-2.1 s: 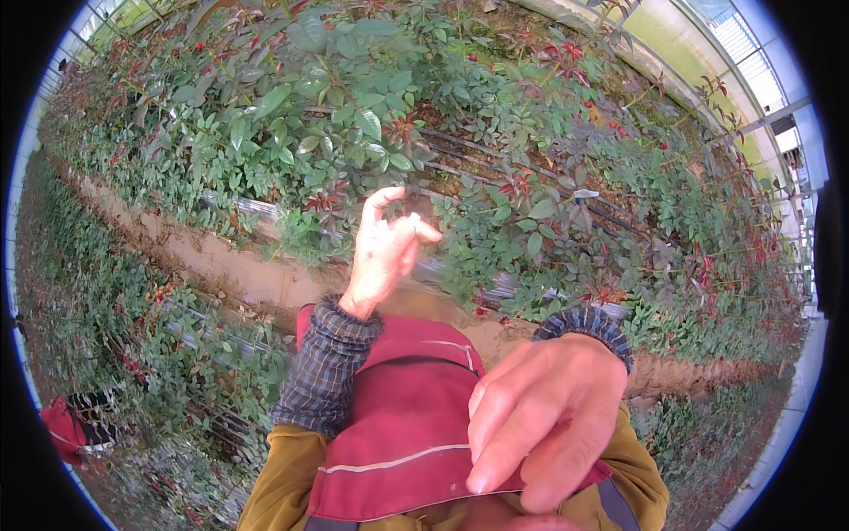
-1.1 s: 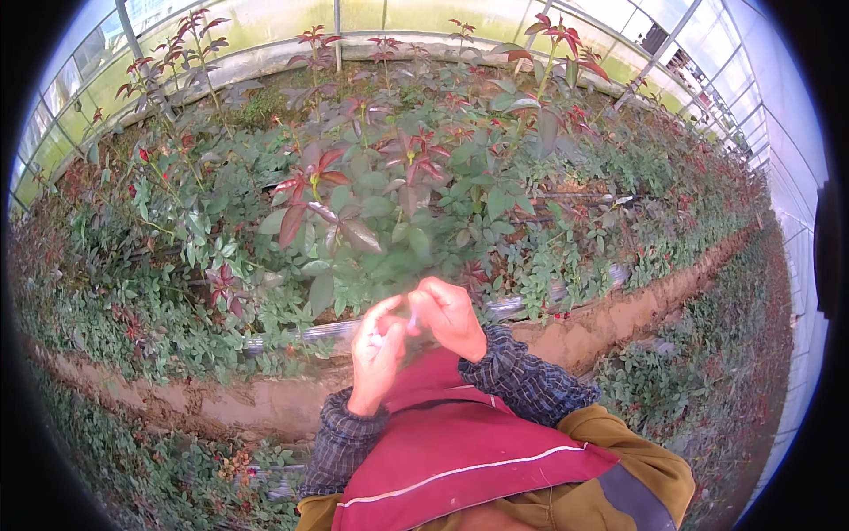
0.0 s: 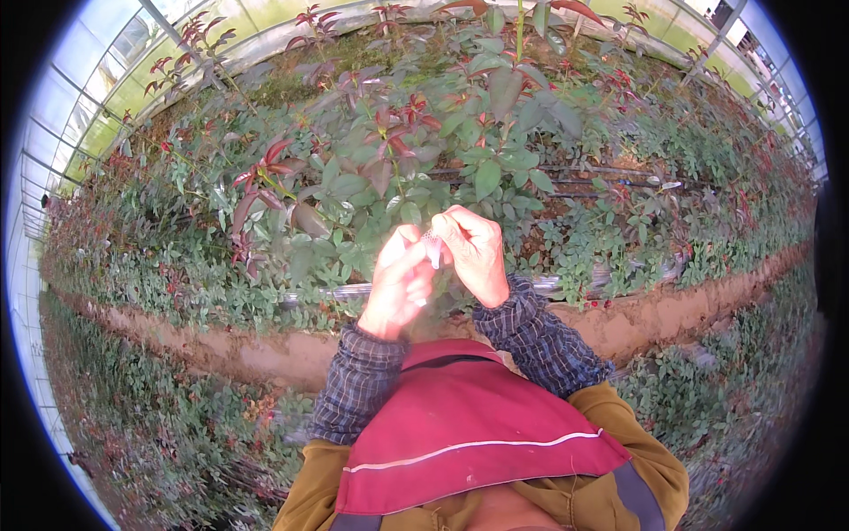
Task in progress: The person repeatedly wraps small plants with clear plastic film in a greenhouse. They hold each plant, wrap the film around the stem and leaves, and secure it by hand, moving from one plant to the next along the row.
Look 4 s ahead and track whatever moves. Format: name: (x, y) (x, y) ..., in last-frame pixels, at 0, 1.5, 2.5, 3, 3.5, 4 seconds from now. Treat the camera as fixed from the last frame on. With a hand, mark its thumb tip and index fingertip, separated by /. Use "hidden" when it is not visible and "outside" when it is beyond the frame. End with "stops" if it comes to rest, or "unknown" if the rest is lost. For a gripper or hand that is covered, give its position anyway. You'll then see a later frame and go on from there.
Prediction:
white mesh bud sleeve: (434, 250) (381, 107) stops
left hand: (420, 242)/(421, 241) (366, 98)/(370, 111) (357, 102)/(363, 106) (364, 106)/(370, 116) stops
right hand: (438, 218)/(438, 236) (395, 84)/(401, 93) (391, 92)/(400, 100) (397, 96)/(403, 105) (392, 95)/(396, 104) (389, 92)/(394, 100)

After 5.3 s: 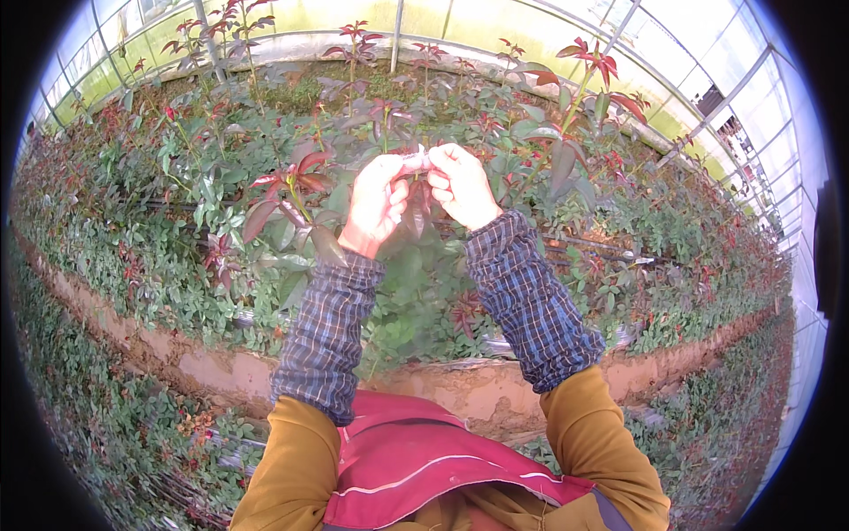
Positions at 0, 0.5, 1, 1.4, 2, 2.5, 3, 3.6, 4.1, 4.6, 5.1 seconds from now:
white mesh bud sleeve: (417, 161) (419, 160) (415, 152) (411, 159) (414, 160) (413, 162) (411, 164) (426, 167) (444, 171) (416, 164) (416, 164)
left hand: (395, 158)/(403, 163) (396, 150)/(401, 155) (390, 137)/(393, 150) (390, 144)/(395, 155) (402, 157)/(405, 160) (413, 176)/(417, 175) (413, 175)/(413, 170) (418, 183)/(422, 176) (418, 193)/(419, 186) (355, 326)/(365, 313) (209, 314)/(213, 314)
right hand: (437, 150)/(437, 156) (438, 144)/(439, 152) (431, 132)/(431, 141) (425, 139)/(426, 148) (433, 155)/(431, 148) (420, 175)/(419, 172) (432, 187)/(418, 165) (426, 176)/(422, 171) (438, 180)/(438, 178) (363, 340)/(360, 333) (207, 305)/(209, 300)

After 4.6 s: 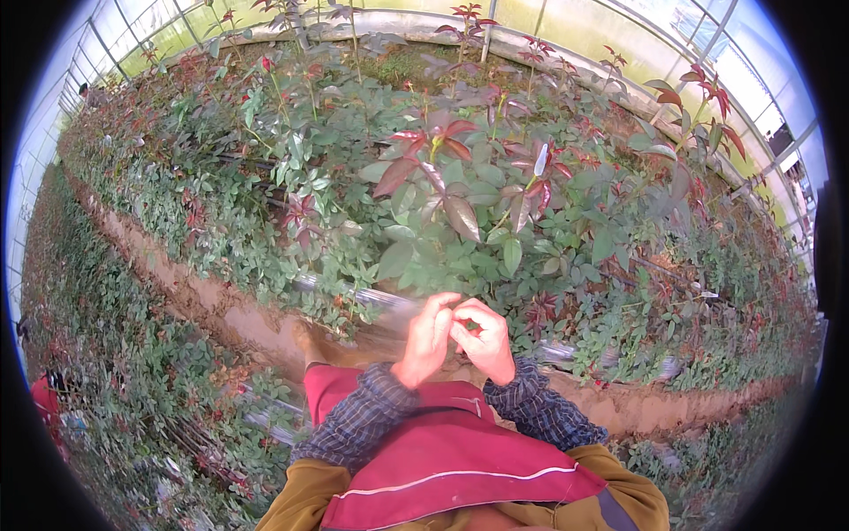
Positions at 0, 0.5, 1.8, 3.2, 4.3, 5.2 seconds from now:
white mesh bud sleeve: hidden (284, 265) (321, 180) (411, 100) (448, 96) (460, 108)
bunch of white mesh sleeves: hidden (267, 278) (290, 161) hidden hidden hidden
left hand: (446, 309)/(456, 298) (281, 273)/(284, 274) (315, 164)/(312, 170) (398, 89)/(404, 97) (441, 83)/(439, 88) (449, 102)/(450, 110)
right hand: (452, 325)/(450, 318) (280, 264)/(283, 259) (315, 156)/(327, 176) (423, 86)/(418, 96) (459, 87)/(458, 93) (467, 105)/(463, 112)

